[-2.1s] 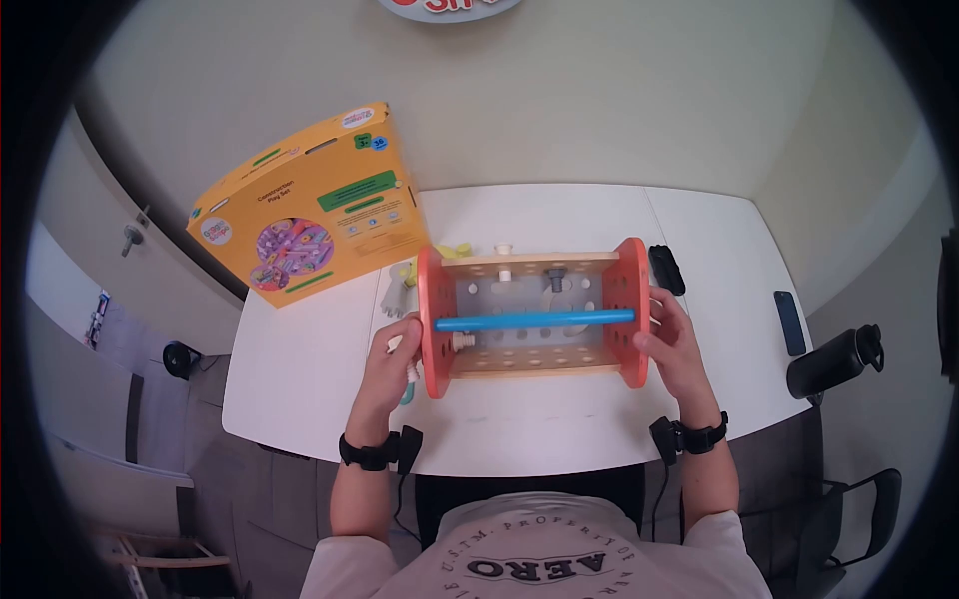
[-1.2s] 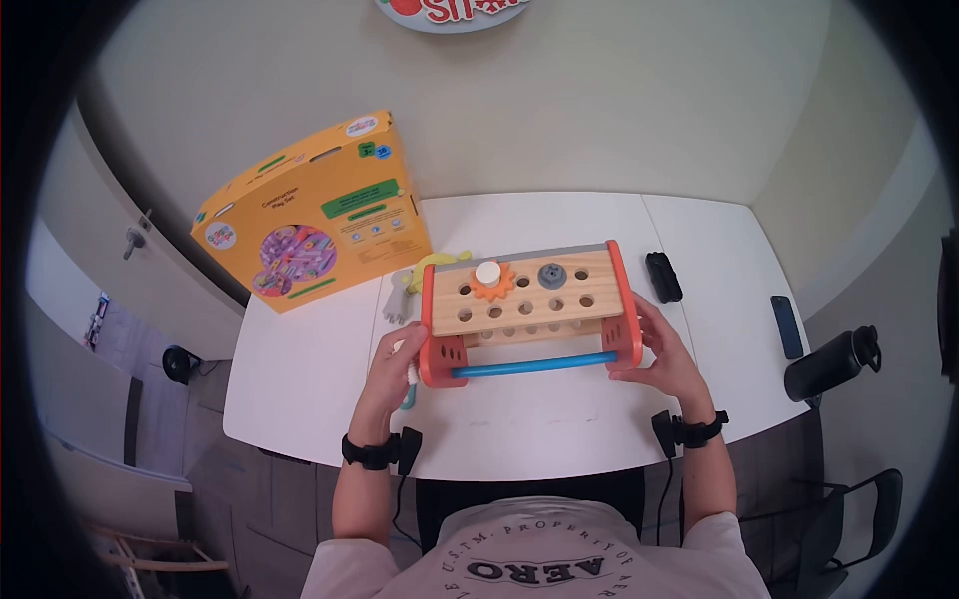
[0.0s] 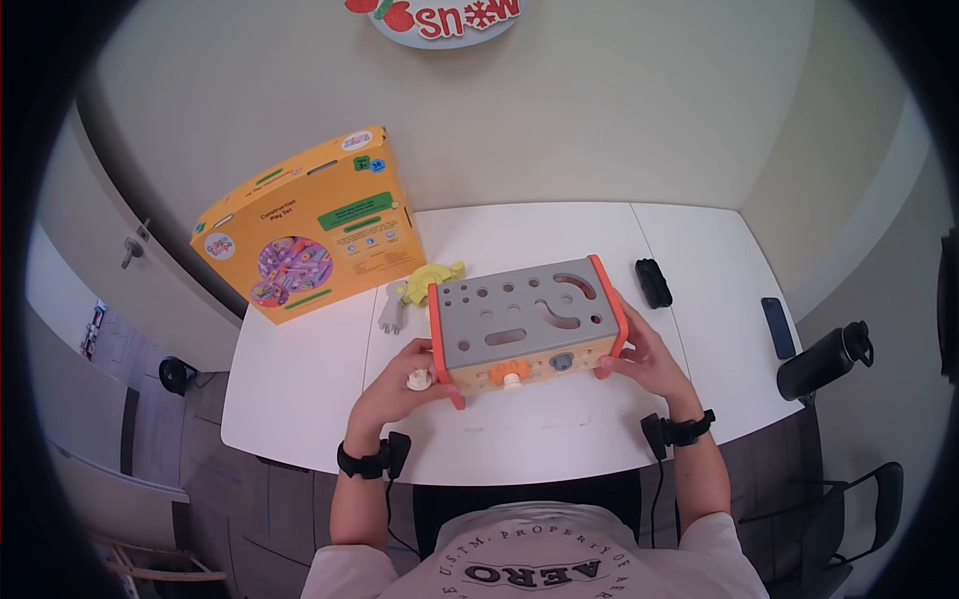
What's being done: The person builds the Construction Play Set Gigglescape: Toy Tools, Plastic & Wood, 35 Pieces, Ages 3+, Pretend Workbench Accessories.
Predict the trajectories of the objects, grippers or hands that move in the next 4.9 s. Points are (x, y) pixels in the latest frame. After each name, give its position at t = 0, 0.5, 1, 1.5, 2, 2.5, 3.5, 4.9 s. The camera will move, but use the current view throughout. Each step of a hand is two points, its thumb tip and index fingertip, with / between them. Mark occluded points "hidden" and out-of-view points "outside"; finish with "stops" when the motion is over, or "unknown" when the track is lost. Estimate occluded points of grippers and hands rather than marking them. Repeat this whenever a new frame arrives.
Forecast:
wooden toy workbench with orange ends: (526, 325) (525, 345) (525, 349) stops
white toy bolt with nut: (420, 379) (420, 423) (486, 445) (520, 466) (543, 450) (575, 384) (590, 384) (613, 323)
yellow and grey toy tool: (423, 285) (423, 285) (423, 285) (423, 285) (423, 285) (423, 285) (443, 315) (456, 352)
left hand: (456, 393)/(457, 376) (451, 446)/(433, 434) (515, 448)/(489, 436) (525, 471)/(534, 431) (534, 459)/(552, 386) (388, 301)/(372, 289) (463, 328)/(457, 273) (449, 354)/(454, 297)
right hand: (601, 366)/(611, 292) (604, 374)/(604, 303) (588, 404)/(595, 388) (515, 484)/(527, 465) (534, 470)/(532, 437) (575, 407)/(575, 374) (585, 410)/(590, 375) (613, 331)/(608, 309)

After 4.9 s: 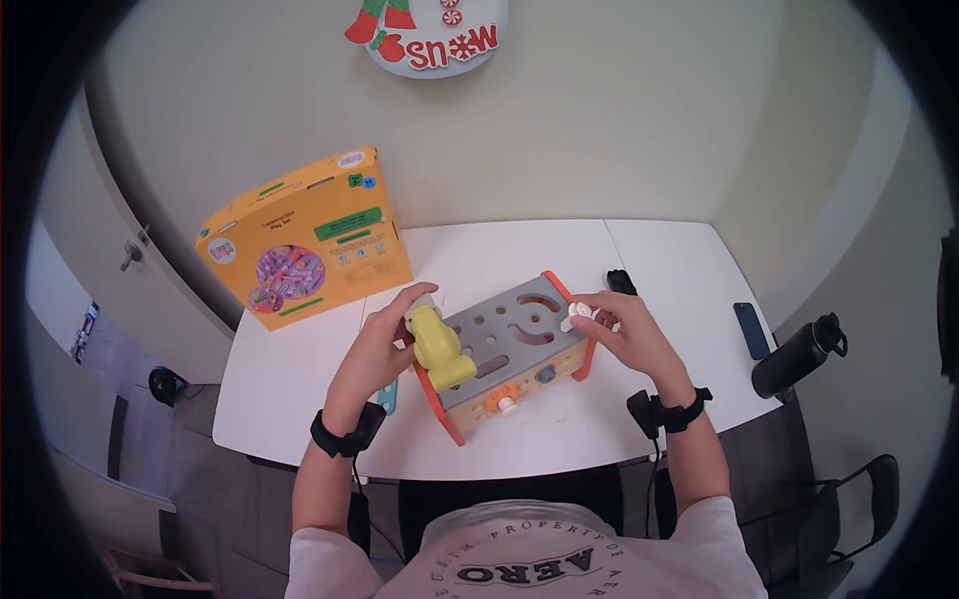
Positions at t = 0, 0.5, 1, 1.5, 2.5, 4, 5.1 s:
left hand: (429, 346)/(434, 294) (427, 350)/(422, 283) (446, 388)/(419, 324) stops
right hand: (575, 322)/(571, 305) (556, 306)/(587, 315) (555, 304)/(578, 307) (543, 308)/(558, 300) (563, 319)/(574, 308) (566, 319)/(555, 309) (576, 321)/(582, 304)

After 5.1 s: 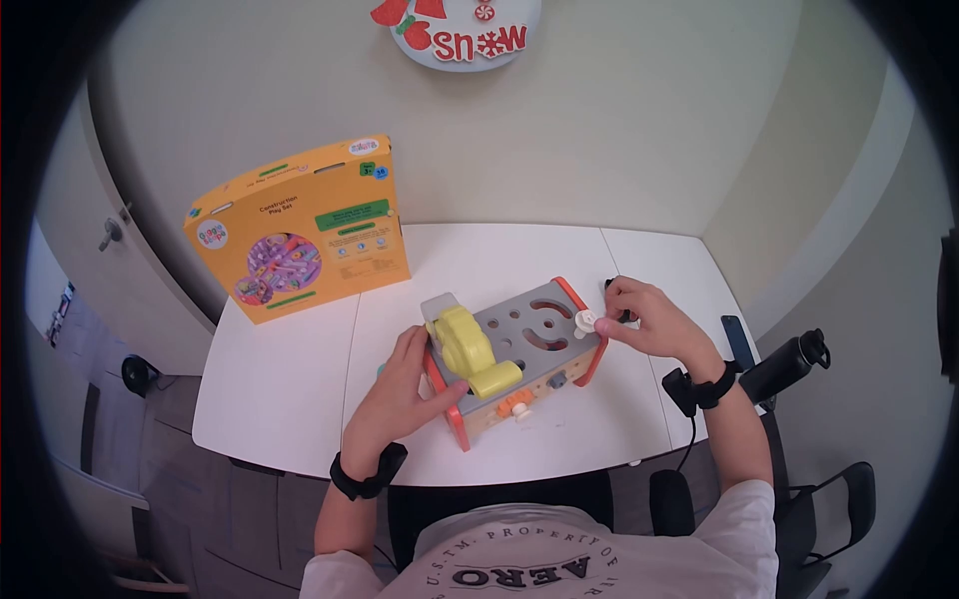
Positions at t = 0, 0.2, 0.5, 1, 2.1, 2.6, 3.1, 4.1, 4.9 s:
right hand: (597, 328)/(600, 312) (593, 327)/(600, 317) (600, 331)/(609, 315) (588, 324)/(598, 311) (581, 320)/(603, 315) (579, 309)/(601, 312) (580, 320)/(598, 316) stops

